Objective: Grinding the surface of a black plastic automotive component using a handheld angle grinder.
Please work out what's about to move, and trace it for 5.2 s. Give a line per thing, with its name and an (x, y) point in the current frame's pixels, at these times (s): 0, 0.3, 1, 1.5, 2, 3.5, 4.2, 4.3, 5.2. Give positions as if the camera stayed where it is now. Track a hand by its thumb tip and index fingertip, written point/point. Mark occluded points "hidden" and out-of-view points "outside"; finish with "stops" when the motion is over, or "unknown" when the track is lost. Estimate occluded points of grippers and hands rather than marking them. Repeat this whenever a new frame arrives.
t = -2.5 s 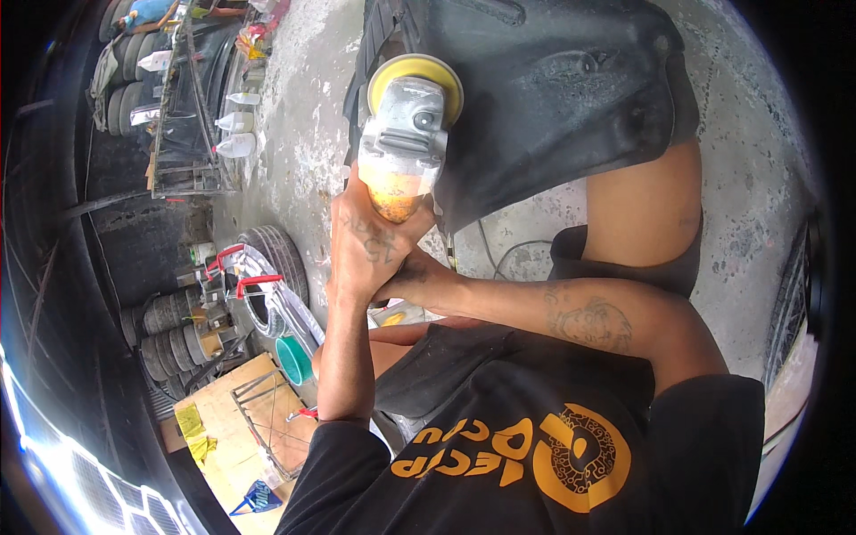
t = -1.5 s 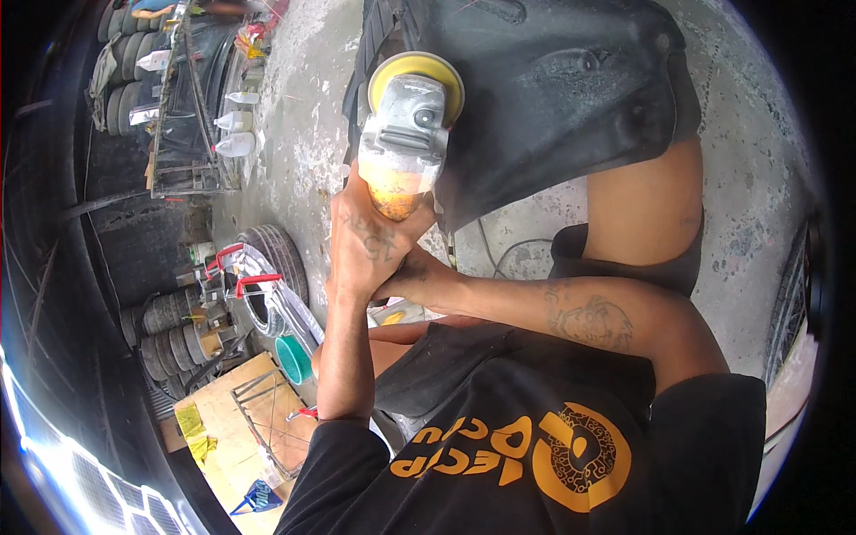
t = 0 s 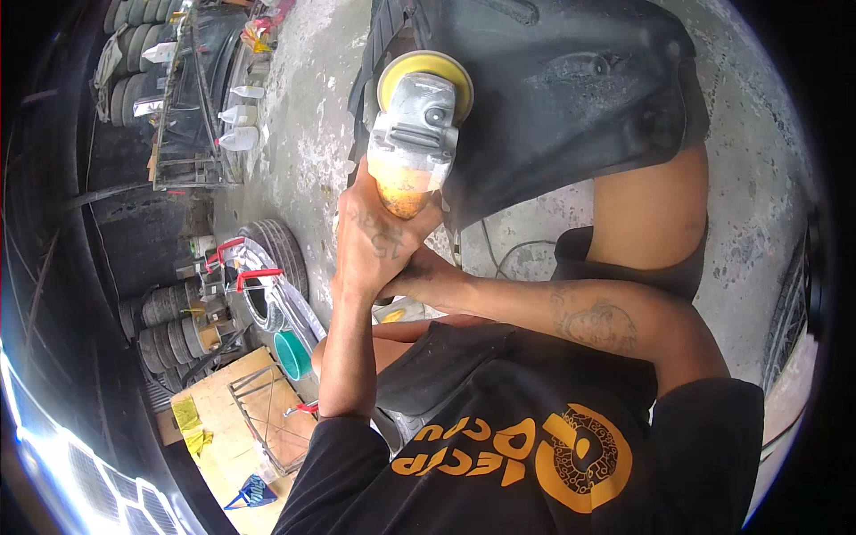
left hand: (430, 198)/(403, 166) (431, 197)/(406, 171) (427, 198)/(402, 175) (431, 200)/(405, 175) (433, 199)/(407, 176) (430, 201)/(406, 178) (432, 201)/(407, 177) (431, 202)/(407, 179) (417, 202)/(393, 181)

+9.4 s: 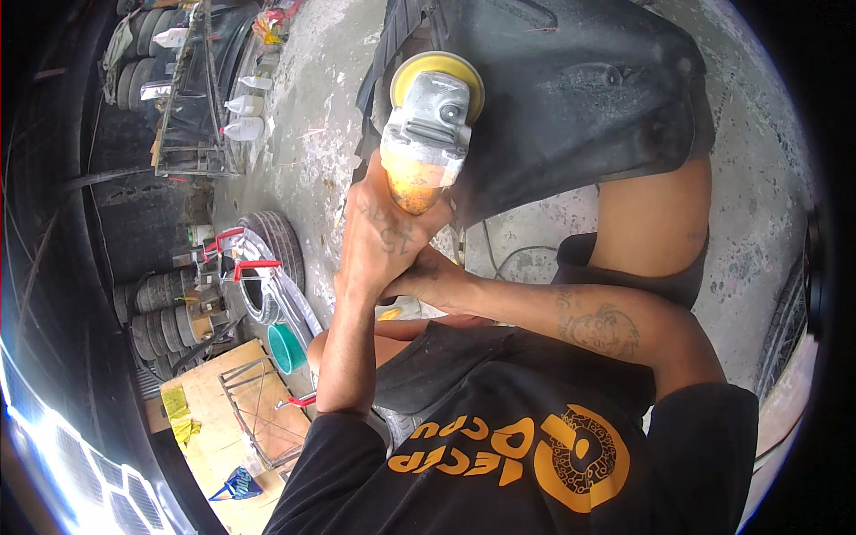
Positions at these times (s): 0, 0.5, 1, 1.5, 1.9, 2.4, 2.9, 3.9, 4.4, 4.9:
orange and silver angle grinder: (420, 171) (420, 172) (415, 175) (412, 177) (398, 186) (408, 181) (410, 170) (424, 162) stops
left hand: (441, 197)/(414, 173) (437, 197)/(413, 173) (435, 200)/(411, 175) (434, 201)/(409, 176) (424, 208)/(395, 184) (431, 210)/(400, 185) (435, 203)/(404, 180) (444, 194)/(413, 158) stops
right hand: (372, 294)/(365, 272) (374, 295)/(367, 272) (376, 297)/(367, 275) (377, 300)/(368, 277) (374, 320)/(363, 293) (374, 328)/(366, 289) (370, 317)/(361, 271) (370, 306)/(363, 256) (369, 307)/(365, 256) (366, 302)/(356, 271)

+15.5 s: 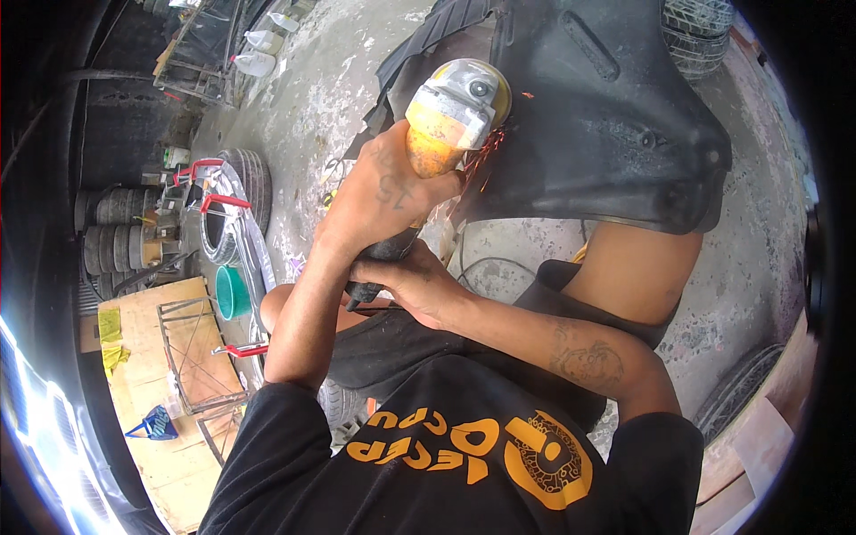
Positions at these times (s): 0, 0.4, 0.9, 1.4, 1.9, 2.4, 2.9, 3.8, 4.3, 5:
right hand: (352, 268)/(348, 246) (351, 271)/(347, 249) (348, 273)/(347, 234) (350, 265)/(344, 240) (347, 267)/(348, 228) (347, 268)/(347, 228) (345, 271)/(340, 250) (345, 270)/(346, 228) (345, 272)/(340, 238) (346, 268)/(346, 228)

